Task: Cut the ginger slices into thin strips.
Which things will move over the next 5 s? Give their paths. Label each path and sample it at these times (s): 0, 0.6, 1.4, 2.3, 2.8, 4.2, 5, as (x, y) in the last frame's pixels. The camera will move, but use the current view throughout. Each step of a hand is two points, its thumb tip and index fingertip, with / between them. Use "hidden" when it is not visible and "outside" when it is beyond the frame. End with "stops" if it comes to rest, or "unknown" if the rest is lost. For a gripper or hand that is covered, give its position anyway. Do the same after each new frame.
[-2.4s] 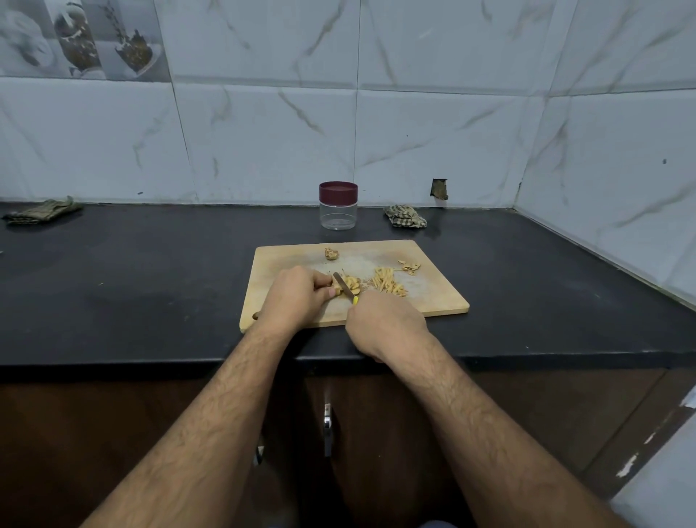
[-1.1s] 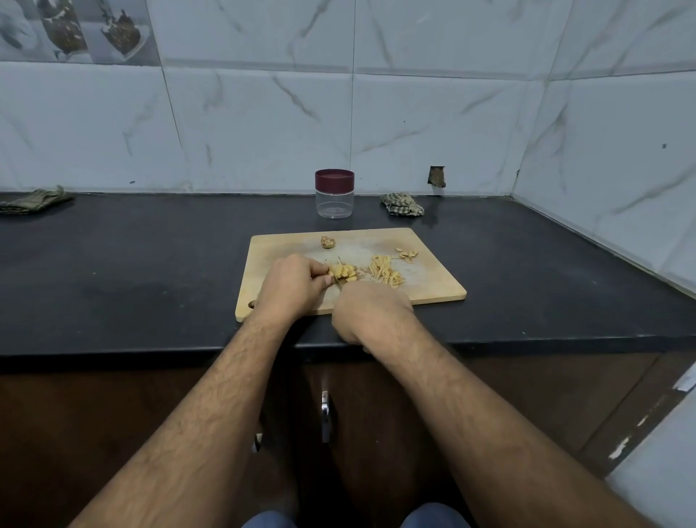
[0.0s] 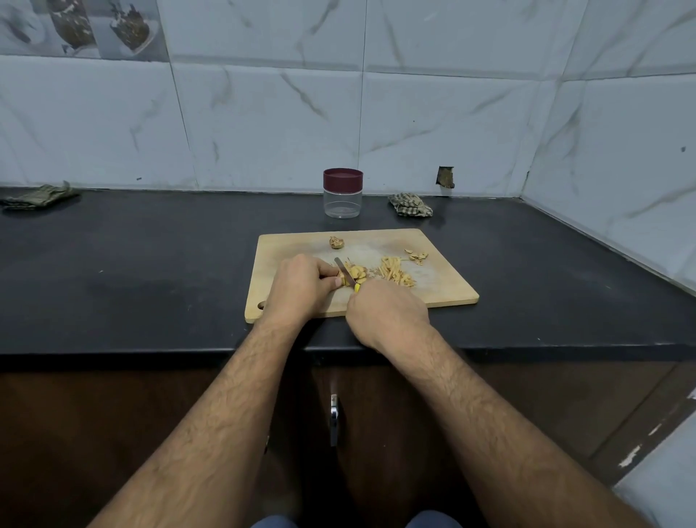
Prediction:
small knife with yellow handle: (350, 278) (348, 278) (343, 274) (351, 298) (363, 300) (347, 281) (345, 278)
right hand: (361, 296)/(362, 300) (357, 300)/(360, 300) (359, 305)/(354, 297) (366, 331)/(366, 331) (380, 324)/(378, 329) (363, 318)/(359, 305) (362, 317)/(357, 306)

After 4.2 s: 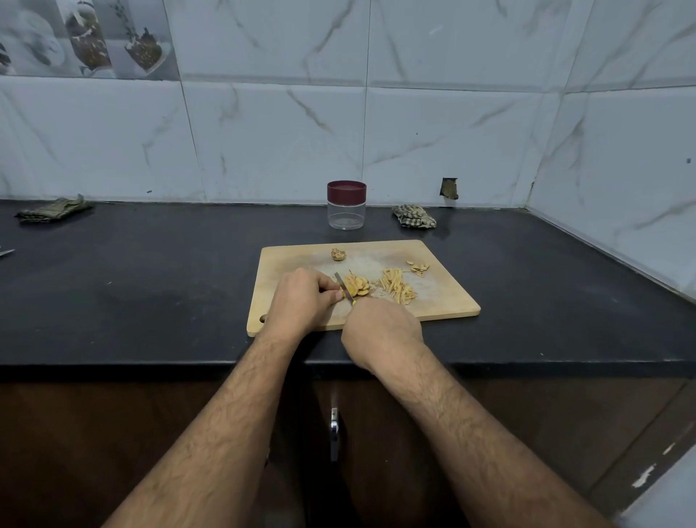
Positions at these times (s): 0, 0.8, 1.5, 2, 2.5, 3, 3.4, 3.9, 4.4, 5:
small knife with yellow handle: (348, 294) (346, 291) (341, 289) (351, 310) (364, 314) (363, 303) (358, 303) (362, 299) (439, 278) (474, 266)
piece of ginger: (344, 293) (343, 291) (342, 292) (341, 292) (339, 290) (337, 288) (337, 286) (337, 285) (337, 276) (412, 252)
left hand: (340, 291)/(340, 290) (338, 290)/(339, 289) (337, 290)/(338, 289) (337, 288)/(337, 289) (335, 287)/(334, 288) (334, 285)/(334, 284) (337, 285)/(334, 281) (333, 283)/(332, 279) (335, 274)/(333, 269) (413, 253)/(414, 249)
right hand: (363, 331)/(359, 318) (363, 330)/(358, 319) (357, 318)/(349, 307) (367, 352)/(363, 339) (378, 335)/(381, 352) (372, 320)/(375, 336) (365, 319)/(371, 332) (364, 311)/(370, 327) (447, 297)/(441, 306) (477, 278)/(474, 285)

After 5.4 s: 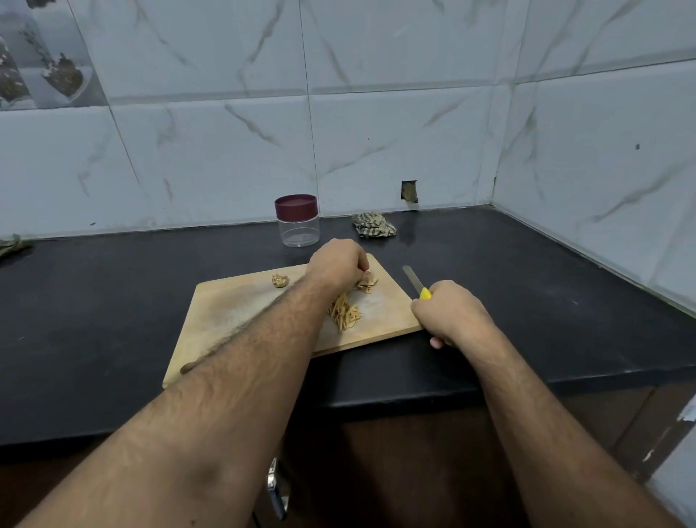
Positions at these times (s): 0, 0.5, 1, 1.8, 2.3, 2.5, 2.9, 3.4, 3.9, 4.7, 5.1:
small knife with yellow handle: (421, 290) (378, 294) (353, 305) (358, 300) (334, 288) (308, 288) (307, 294) (304, 294) (271, 326) (267, 327) (256, 321)
piece of ginger: (280, 281) (280, 281) (280, 281) (280, 281) (280, 281) (280, 281) (283, 280) (256, 286) (243, 316) stops
left hand: (363, 274)/(367, 268) (314, 258)/(316, 255) (257, 294)/(259, 296) (257, 295)/(259, 299) (253, 291)/(254, 288) (251, 278)/(258, 274) (287, 273)/(278, 267) (255, 293)/(259, 277) (235, 319)/(240, 290) (247, 313)/(247, 302) (245, 315)/(250, 304)
right hand: (425, 303)/(425, 310) (391, 307)/(387, 319) (372, 319)/(367, 330) (372, 310)/(370, 320) (347, 301)/(347, 307) (316, 307)/(316, 326) (323, 330)/(317, 336) (317, 330)/(313, 333) (282, 337)/(283, 349) (276, 342)/(284, 357) (263, 337)/(272, 345)

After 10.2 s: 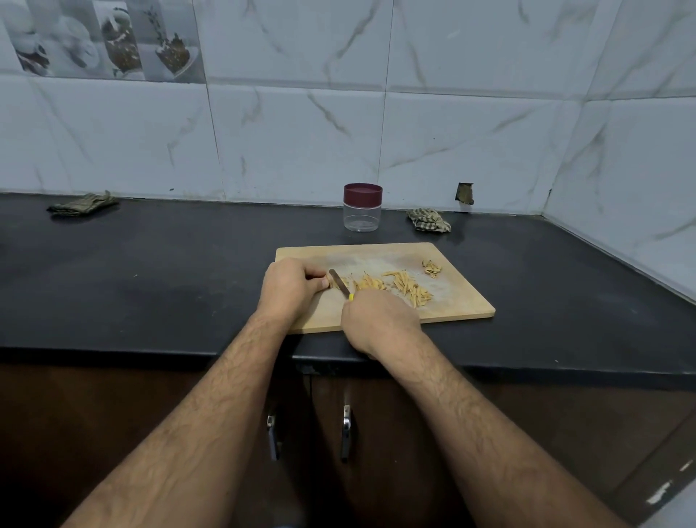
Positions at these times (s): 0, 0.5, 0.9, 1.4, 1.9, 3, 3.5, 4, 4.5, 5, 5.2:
small knife with yellow handle: (345, 290) (337, 285) (330, 280) (348, 303) (341, 287) (343, 287) (338, 285) (337, 283) (331, 281) (333, 288) (342, 300)
right hand: (357, 303)/(355, 312) (347, 302)/(349, 308) (346, 304)/(342, 305) (367, 322)/(363, 323) (350, 300)/(354, 306) (352, 301)/(355, 307) (347, 303)/(350, 311) (346, 299)/(350, 302) (341, 299)/(345, 301) (350, 314)/(347, 306) (362, 326)/(358, 321)

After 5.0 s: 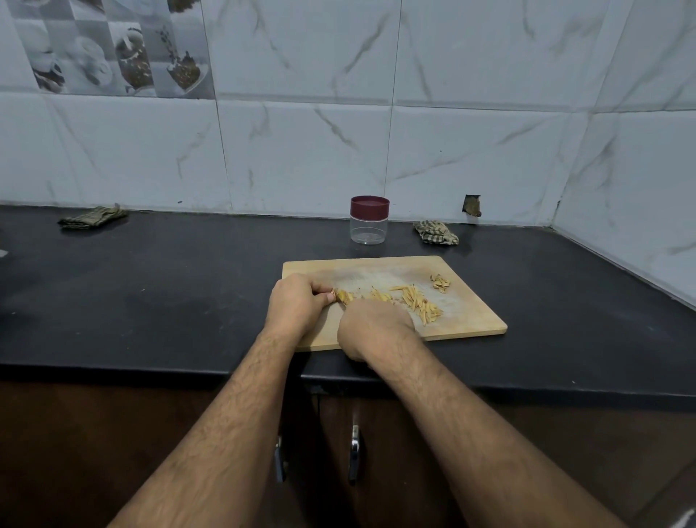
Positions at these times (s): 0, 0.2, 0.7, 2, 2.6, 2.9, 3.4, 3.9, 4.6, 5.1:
small knife with yellow handle: (341, 304) (351, 317) (345, 301) (344, 316) (352, 316) (351, 300) (347, 304) (345, 302) (340, 302) (334, 298)
right hand: (359, 332)/(356, 322) (371, 343)/(367, 338) (354, 318)/(358, 322) (358, 349)/(358, 350) (361, 329)/(366, 348) (358, 315)/(362, 332) (354, 321)/(358, 337) (352, 319)/(359, 334) (351, 323)/(354, 332) (344, 319)/(350, 315)

